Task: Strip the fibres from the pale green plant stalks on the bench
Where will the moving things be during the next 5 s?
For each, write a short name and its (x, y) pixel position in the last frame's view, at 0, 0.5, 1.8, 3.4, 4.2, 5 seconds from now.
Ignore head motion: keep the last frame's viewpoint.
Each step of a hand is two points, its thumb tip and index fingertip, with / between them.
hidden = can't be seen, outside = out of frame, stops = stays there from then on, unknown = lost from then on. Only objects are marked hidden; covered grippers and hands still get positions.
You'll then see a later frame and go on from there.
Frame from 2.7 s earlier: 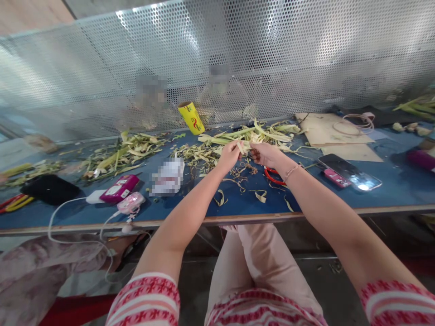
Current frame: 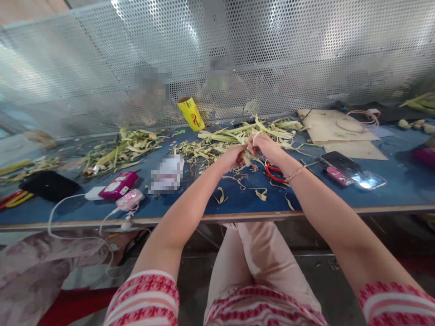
short pale green stalk piece: (246, 156) (246, 156) (249, 144) (246, 142) (243, 142) (247, 146)
left hand: (249, 144)/(248, 152) (246, 144)/(246, 152) (248, 144)/(246, 142) (242, 137)/(242, 141) (239, 134)/(238, 140) (243, 137)/(241, 142)
right hand: (251, 147)/(252, 148) (241, 147)/(246, 151) (253, 140)/(251, 139) unknown

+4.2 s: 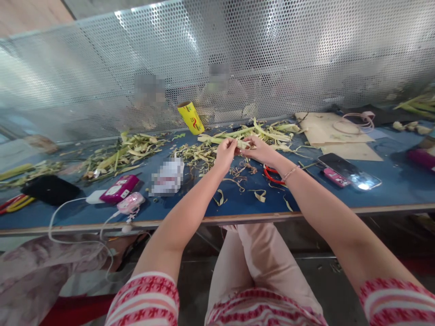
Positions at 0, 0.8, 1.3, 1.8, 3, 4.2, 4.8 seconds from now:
right hand: (240, 152)/(242, 142) (247, 140)/(246, 144) (247, 140)/(243, 140) (244, 142)/(240, 140) (249, 136)/(246, 135) (256, 126)/(254, 124) unknown

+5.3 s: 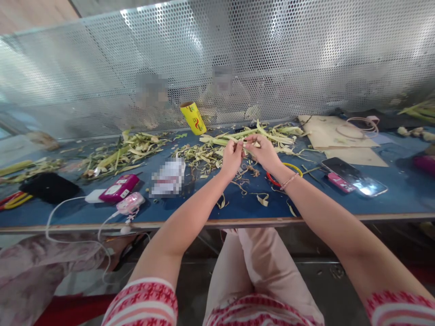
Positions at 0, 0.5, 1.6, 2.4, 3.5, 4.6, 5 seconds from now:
left hand: (243, 137)/(241, 146) (236, 135)/(235, 145) (232, 132)/(231, 142) (234, 140)/(222, 128) (241, 139)/(240, 139) (240, 145)/(247, 139) (243, 145)/(242, 144)
right hand: (243, 144)/(245, 141) (244, 141)/(245, 139) (249, 141)/(246, 139) (255, 140)/(252, 137) (254, 133)/(252, 134) (240, 147)/(247, 148) (249, 134)/(250, 145)

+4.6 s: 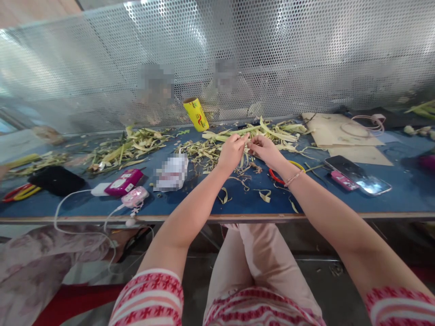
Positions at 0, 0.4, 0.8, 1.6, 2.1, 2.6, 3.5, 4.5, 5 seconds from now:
left hand: (244, 141)/(250, 135) (247, 141)/(246, 141) (247, 144)/(247, 138) (252, 141)/(248, 145) (249, 141)/(244, 145) (247, 142)/(244, 143) (256, 145)/(252, 146) (243, 144)/(242, 145) (251, 150)/(251, 154)
right hand: (243, 143)/(251, 145) (253, 131)/(253, 142) (254, 129)/(255, 142) (251, 138)/(255, 142) (252, 146)/(247, 148) (249, 150)/(245, 150) (251, 135)/(258, 144) (258, 136)/(261, 129) (258, 135)/(258, 130)

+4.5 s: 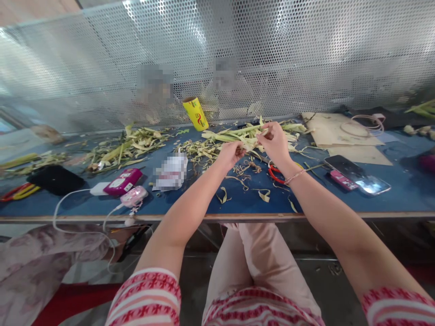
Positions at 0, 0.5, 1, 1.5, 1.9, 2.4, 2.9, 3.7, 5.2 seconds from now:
short pale green stalk piece: (243, 149) (250, 151) (251, 150) (248, 148) (253, 149) (252, 148) (251, 149) (247, 148) (249, 144)
left hand: (242, 143)/(241, 145) (250, 150)/(250, 153) (257, 148)/(256, 155) (254, 139)/(252, 148) (254, 138)/(256, 150) (251, 140)/(252, 148) (248, 146)/(250, 147) (243, 141)/(246, 142) (250, 139)/(248, 142)
right hand: (257, 136)/(261, 129) (257, 134)/(257, 130) (248, 139)/(246, 139) (250, 135)/(255, 147) (255, 132)/(253, 135) (255, 140)/(246, 142) (256, 143)/(243, 145) (255, 145)/(240, 147) (257, 133)/(252, 141)

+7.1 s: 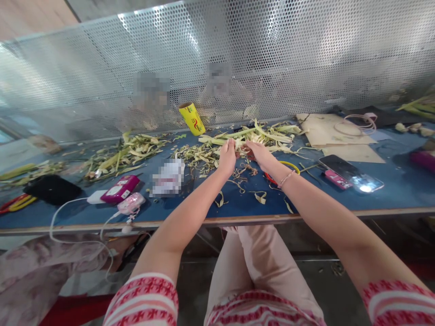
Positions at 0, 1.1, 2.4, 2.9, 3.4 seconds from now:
right hand: (243, 140)/(242, 149) (242, 139)/(242, 144) (233, 150)/(238, 153) (239, 151)/(242, 149) (242, 154)/(240, 146)

